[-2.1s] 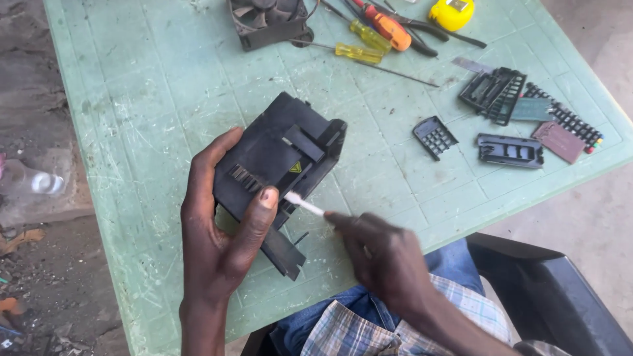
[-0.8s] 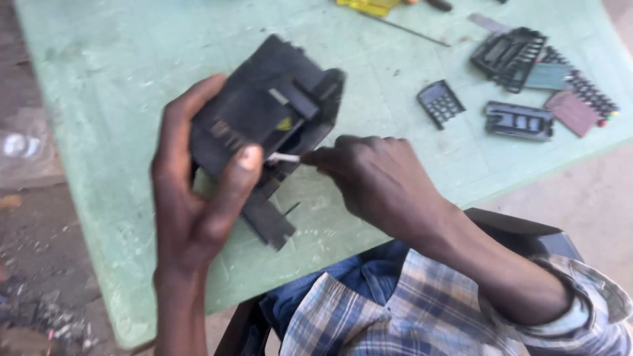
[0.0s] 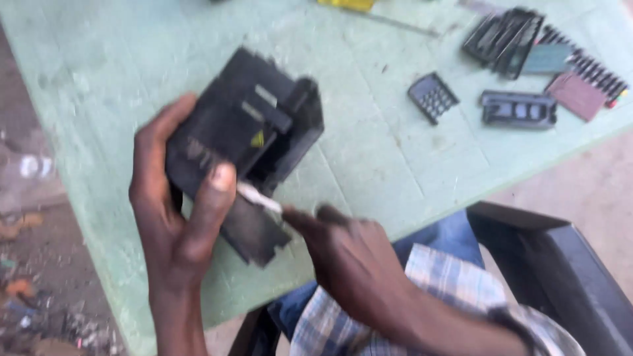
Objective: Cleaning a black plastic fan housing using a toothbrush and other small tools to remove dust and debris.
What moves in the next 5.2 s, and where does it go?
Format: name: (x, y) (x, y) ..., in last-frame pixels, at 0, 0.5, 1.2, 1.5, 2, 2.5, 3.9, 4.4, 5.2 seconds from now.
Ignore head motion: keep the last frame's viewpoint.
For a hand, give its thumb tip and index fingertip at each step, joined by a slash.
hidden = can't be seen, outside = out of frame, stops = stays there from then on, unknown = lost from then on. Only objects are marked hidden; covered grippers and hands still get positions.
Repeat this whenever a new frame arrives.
black plastic fan housing: (243, 141) (241, 154) (253, 151) (250, 154) (231, 144) (226, 141) (204, 191) (201, 192) (240, 156)
white toothbrush: (276, 207) (270, 209) (286, 229) (291, 244) (270, 170) (251, 149) (309, 227) (274, 215) (278, 238)
left hand: (224, 178)/(195, 110) (223, 178)/(195, 108) (224, 174)/(193, 107) (217, 175)/(184, 108) (156, 129)/(164, 88) (156, 96)/(185, 76) (135, 186)/(195, 123) (126, 173)/(189, 118) (167, 116)/(194, 87)
right hand: (317, 241)/(286, 216) (303, 218)/(278, 207) (313, 250)/(289, 230) (319, 262)/(293, 240) (308, 159)/(285, 167) (294, 150)/(258, 150) (342, 243)/(318, 229) (310, 235)/(292, 217) (312, 260)/(287, 240)

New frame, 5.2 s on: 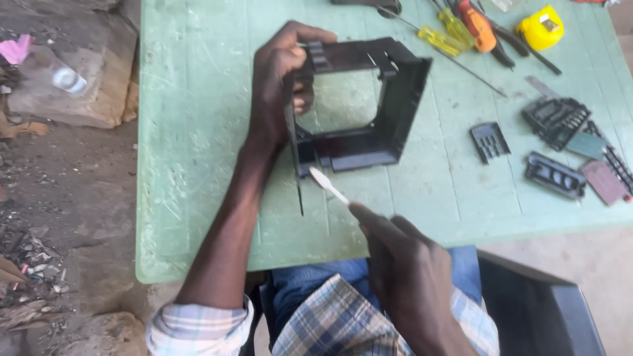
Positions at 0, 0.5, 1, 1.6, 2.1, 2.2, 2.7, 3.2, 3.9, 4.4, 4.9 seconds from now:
black plastic fan housing: (354, 109) (348, 104) (347, 103) (343, 104) (344, 104) (335, 99) (339, 102) (343, 106) (314, 89) (323, 82) (333, 77)
white toothbrush: (342, 198) (339, 234) (407, 171) (398, 177) (397, 180) (354, 187) (414, 180) (373, 198) (461, 166) (411, 130) (384, 184)
left hand: (300, 54)/(329, 42) (295, 46)/(329, 38) (296, 47)/(328, 36) (296, 51)/(325, 35) (299, 33)/(324, 36) (291, 31)/(316, 35) (292, 40)/(317, 39) (285, 53)/(316, 43) (210, 38)/(233, 47) (270, 84)/(262, 52) (276, 81)/(268, 49)
right hand: (367, 226)/(350, 202) (384, 244)/(362, 223) (419, 205)/(410, 183) (412, 210)/(405, 188) (402, 218)/(400, 202) (386, 217)/(377, 200) (431, 210)/(423, 191) (399, 228)/(380, 209) (484, 195)/(471, 179) (424, 170)/(419, 144) (410, 211)/(394, 190)

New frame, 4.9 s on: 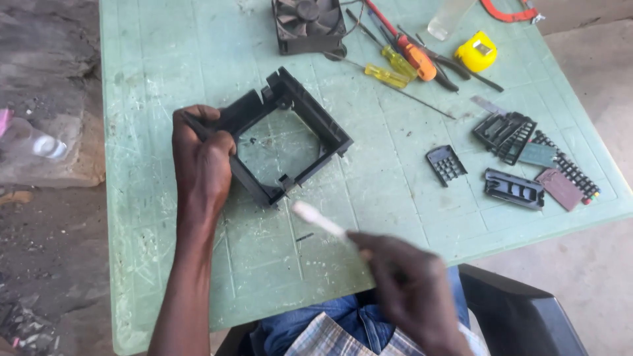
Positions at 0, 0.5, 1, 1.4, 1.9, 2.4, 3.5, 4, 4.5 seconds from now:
black plastic fan housing: (277, 138) (278, 140) (289, 142) (297, 116) (320, 119) (345, 128) (337, 137) (362, 150) (360, 157)
white toothbrush: (338, 231) (368, 189) (383, 187) (353, 168) (337, 145) (345, 149) (322, 164) (312, 186) (316, 197)
left hand: (227, 147)/(217, 119) (228, 147)/(217, 117) (310, 80)/(280, 46) (356, 87)/(332, 64) (350, 87)/(324, 63) (367, 123)/(357, 92) (370, 125)/(370, 101) (349, 144)/(359, 114) (344, 147)/(354, 117)
right hand: (365, 256)/(348, 237) (395, 211)/(377, 195) (406, 208)/(395, 193) (371, 180)/(362, 169) (358, 175)/(337, 151) (361, 172)/(344, 163) (338, 171)/(321, 163) (324, 192)/(311, 191) (338, 234)/(312, 204)

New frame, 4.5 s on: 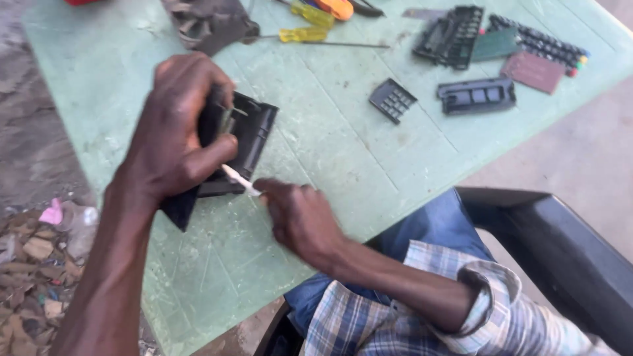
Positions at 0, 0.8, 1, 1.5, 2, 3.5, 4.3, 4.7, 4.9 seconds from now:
black plastic fan housing: (218, 148) (203, 149) (209, 149) (200, 143) (202, 156) (166, 182) (190, 147) (184, 139) (190, 139)
white toothbrush: (250, 187) (238, 174) (244, 179) (240, 200) (228, 261) (161, 210) (242, 180) (210, 200) (245, 204)
left hand: (225, 139)/(217, 107) (213, 146)/(204, 117) (219, 142)/(209, 112) (213, 146)/(203, 109) (225, 127)/(218, 100) (192, 234)/(133, 197) (242, 186)/(169, 178) stops
right hand: (285, 212)/(250, 195) (267, 184)/(247, 180) (261, 192)/(242, 176) (259, 242)/(245, 224) (267, 270)/(245, 260) (169, 209)/(163, 202) (271, 193)/(252, 174) (251, 208)/(225, 201) (276, 217)/(248, 205)

